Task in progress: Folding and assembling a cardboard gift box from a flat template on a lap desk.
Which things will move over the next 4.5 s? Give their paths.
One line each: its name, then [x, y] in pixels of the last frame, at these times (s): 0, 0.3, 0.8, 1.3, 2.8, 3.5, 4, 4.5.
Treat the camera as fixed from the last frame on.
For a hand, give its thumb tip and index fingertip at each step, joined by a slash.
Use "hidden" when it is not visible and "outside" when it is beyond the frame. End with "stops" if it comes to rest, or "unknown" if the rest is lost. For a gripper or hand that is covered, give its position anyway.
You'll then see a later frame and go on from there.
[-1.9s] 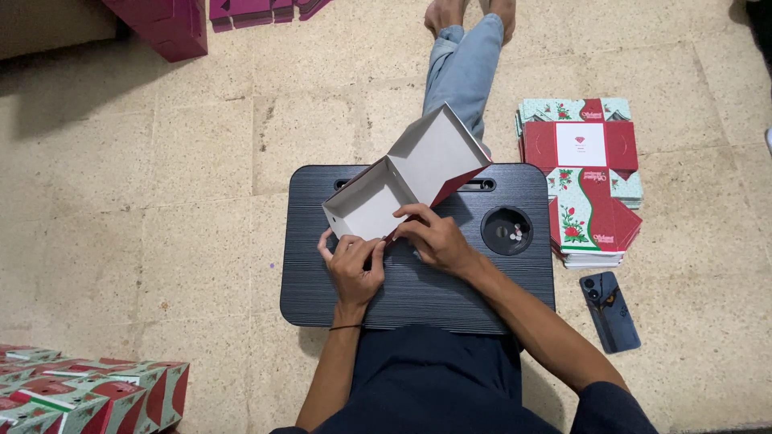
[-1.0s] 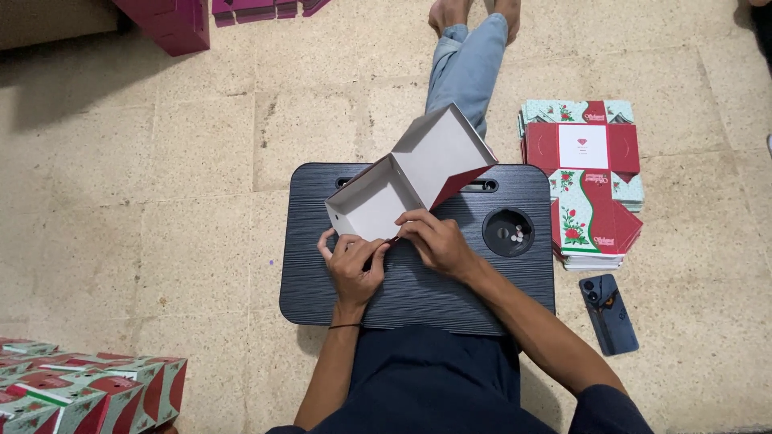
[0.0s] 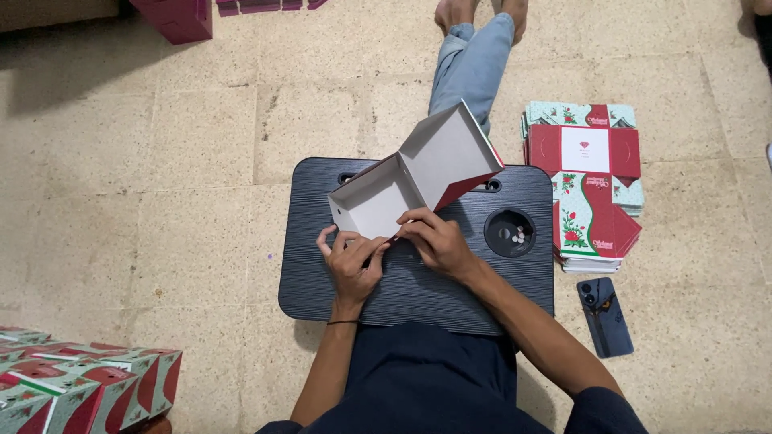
left hand: [389, 240]/[388, 240] [389, 239]/[385, 242] [355, 245]/[360, 243] [369, 234]/[362, 218] [388, 236]/[391, 227] [355, 238]/[357, 221] [374, 204]/[369, 200] [371, 209]/[366, 179]
right hand: [407, 230]/[400, 234] [407, 227]/[400, 231] [408, 228]/[399, 232] [413, 221]/[402, 224] [407, 229]/[402, 231] [436, 207]/[436, 209] [444, 197]/[451, 187] [444, 197]/[448, 180]

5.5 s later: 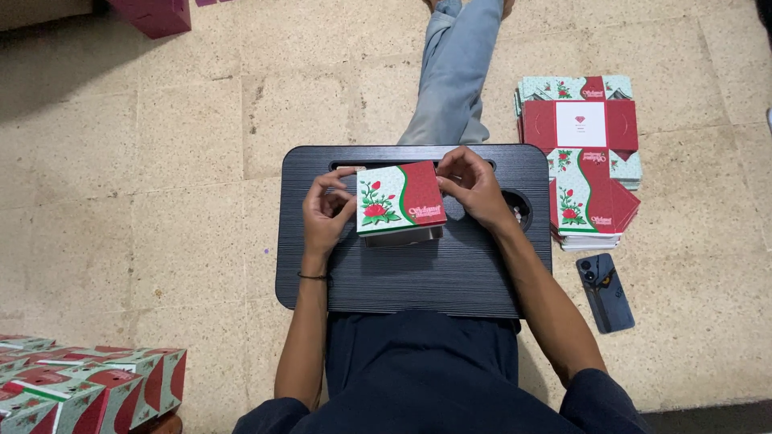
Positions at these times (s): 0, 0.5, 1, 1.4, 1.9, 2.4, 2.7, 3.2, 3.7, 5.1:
left hand: [359, 200]/[347, 188] [358, 207]/[353, 205] [359, 209]/[359, 202] [359, 209]/[359, 202] [373, 231]/[355, 205] [367, 220]/[357, 194] [360, 231]/[360, 192] [350, 222]/[357, 190] [346, 226]/[355, 192] [366, 241]/[351, 189]
right hand: [434, 182]/[436, 164] [432, 196]/[421, 180] [430, 207]/[425, 164] [431, 208]/[425, 164] [434, 210]/[424, 169] [432, 212]/[423, 172] [432, 213]/[423, 174] [432, 213]/[422, 176] [432, 213]/[421, 178] [422, 217]/[422, 179]

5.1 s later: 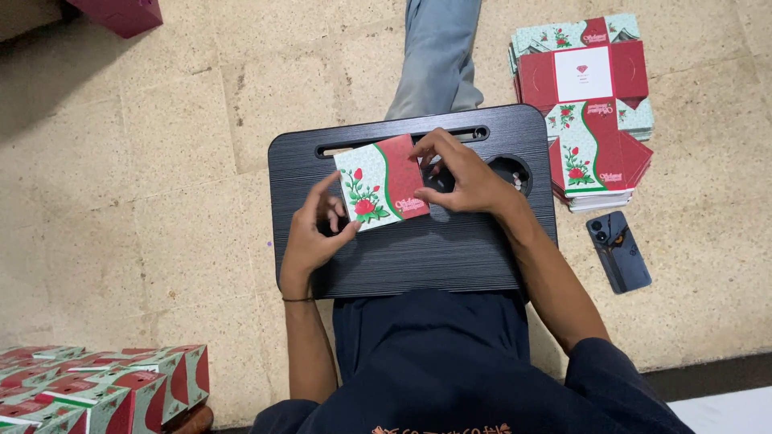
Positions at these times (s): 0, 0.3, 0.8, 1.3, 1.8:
dark blue smartphone: [618, 252] [618, 252] [618, 252] [620, 249] [646, 261]
left hand: [358, 225]/[336, 173] [357, 221]/[323, 161] [331, 217]/[290, 181] [333, 216]/[308, 189] [329, 218]/[307, 191]
right hand: [413, 195]/[408, 154] [419, 189]/[428, 139] [602, 252]/[650, 223] [601, 258]/[639, 240] [659, 270]/[634, 254]

